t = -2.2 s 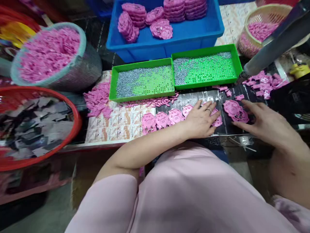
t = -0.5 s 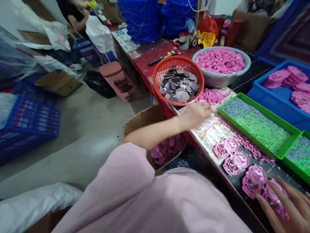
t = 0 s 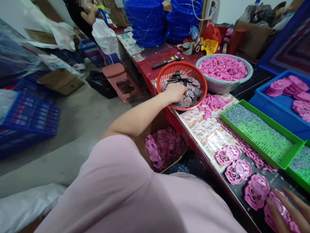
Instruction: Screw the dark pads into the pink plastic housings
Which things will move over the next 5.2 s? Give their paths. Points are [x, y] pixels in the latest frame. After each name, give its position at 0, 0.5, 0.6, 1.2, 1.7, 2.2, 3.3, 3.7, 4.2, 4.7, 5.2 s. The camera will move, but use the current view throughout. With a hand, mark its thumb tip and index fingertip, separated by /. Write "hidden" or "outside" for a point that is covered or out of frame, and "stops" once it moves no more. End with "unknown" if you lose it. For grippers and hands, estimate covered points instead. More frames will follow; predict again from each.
grey square pad: hidden [207, 103] [222, 126] [238, 166] [230, 156] hidden [226, 156] stops
black square pad: hidden hidden hidden [226, 167] [215, 148] [230, 160] [259, 187] [242, 177] [237, 173] hidden hidden
grey square pad: hidden hidden hidden hidden hidden hidden hidden [187, 62] [227, 114] [296, 203] [261, 195]
black square pad: hidden hidden hidden hidden hidden hidden hidden [183, 70] [240, 155] [262, 182] [253, 173]
left hand: [184, 96]/[184, 95] [208, 104]/[208, 104] [222, 127]/[220, 125] [235, 167]/[231, 169] [219, 146]/[220, 145] [224, 160]/[226, 163] [192, 79]/[184, 74] [188, 66]/[182, 68] [248, 156]/[240, 154] [258, 180]/[260, 182] [252, 173]/[253, 169]

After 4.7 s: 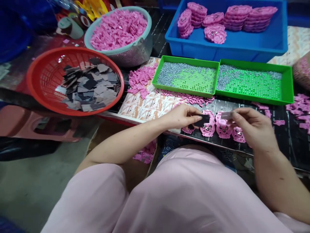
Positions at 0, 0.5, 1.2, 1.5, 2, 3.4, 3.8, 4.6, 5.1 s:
grey square pad: [226, 116] [209, 128] hidden hidden hidden hidden hidden [209, 125] [209, 125]
black square pad: [204, 119] [198, 117] [223, 122] [224, 123] [228, 128] hidden hidden [224, 128] [224, 128]
grey square pad: hidden hidden hidden hidden [209, 121] [222, 128] [238, 132] stops
black square pad: hidden hidden hidden hidden hidden [214, 130] [221, 130] [238, 135] [251, 138]
left hand: [201, 120]/[204, 119] [195, 119]/[198, 113] [213, 121]/[218, 118] [215, 123]/[217, 124] [211, 122]/[209, 120] [219, 126]/[222, 125] [221, 129]/[225, 129] unknown
right hand: [231, 115]/[227, 115] [203, 124]/[204, 126] [229, 121]/[227, 122] [230, 121]/[230, 121] [231, 125]/[229, 124] [260, 137]/[249, 126] [240, 138]/[238, 128] [271, 145]/[270, 137] [259, 144]/[260, 135]

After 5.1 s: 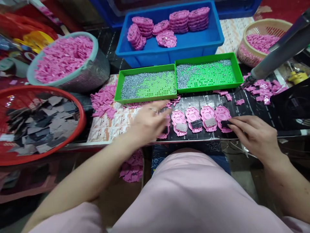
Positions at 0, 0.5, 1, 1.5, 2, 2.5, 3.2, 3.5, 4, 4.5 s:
grey electric screwdriver: [276, 55] [276, 55] outside outside outside [298, 65] [299, 68] [297, 77] [300, 82] [296, 80]
bright green screw tray: [207, 73] [207, 73] [207, 73] [207, 73] [207, 71] [210, 81] stops
pink plastic housing: [223, 118] [223, 118] [223, 118] [223, 118] [223, 118] [223, 118] [223, 118] [223, 118] [219, 109] [219, 109]
black square pad: [226, 124] [222, 121] [222, 121] [222, 121] [222, 121] [222, 121] [221, 120] [221, 119] [220, 118] [220, 116]
left hand: [165, 120]/[168, 111] [211, 118]/[212, 111] [229, 127]/[228, 116] [225, 106]/[220, 95] [210, 88]/[211, 84] [204, 99]/[207, 98] [224, 121]/[218, 113] [222, 118]/[219, 112] [222, 118]/[218, 114] [221, 116]/[219, 110]
right hand: [229, 128]/[227, 120] [270, 89]/outside [284, 61]/[305, 29] [282, 67]/outside [280, 66]/outside [274, 62]/outside [280, 64]/[295, 43] [285, 70]/outside [279, 78]/[309, 46] [275, 78]/[304, 46]

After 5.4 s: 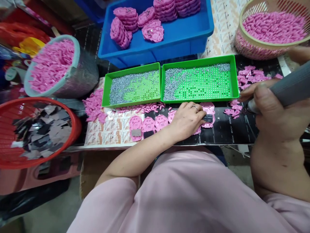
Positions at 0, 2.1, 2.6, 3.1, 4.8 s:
grey electric screwdriver: [289, 89] hidden [282, 71] [260, 39] [303, 53]
pink plastic housing: [208, 115] [204, 114] [204, 114] [202, 111] [203, 112]

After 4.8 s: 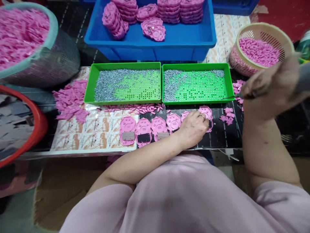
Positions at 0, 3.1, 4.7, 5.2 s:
grey electric screwdriver: [295, 81] [266, 130] hidden hidden
left hand: [207, 126]/[204, 125] [207, 125]/[203, 125] [209, 136]/[208, 133] [209, 134]/[199, 129]

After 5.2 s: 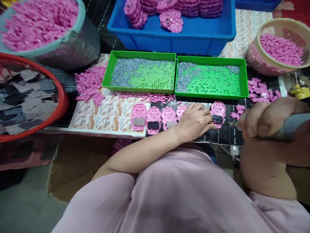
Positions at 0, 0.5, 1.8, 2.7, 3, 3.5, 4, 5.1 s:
grey electric screwdriver: hidden [274, 122] [287, 115] [281, 114] [276, 112] [276, 80] [276, 54] hidden
left hand: [217, 127]/[207, 122] [214, 131]/[211, 119] [203, 125]/[201, 117] [204, 127]/[200, 119] [204, 125]/[198, 121] [205, 125]/[198, 123] [202, 119]/[198, 117] [200, 119]/[198, 117]

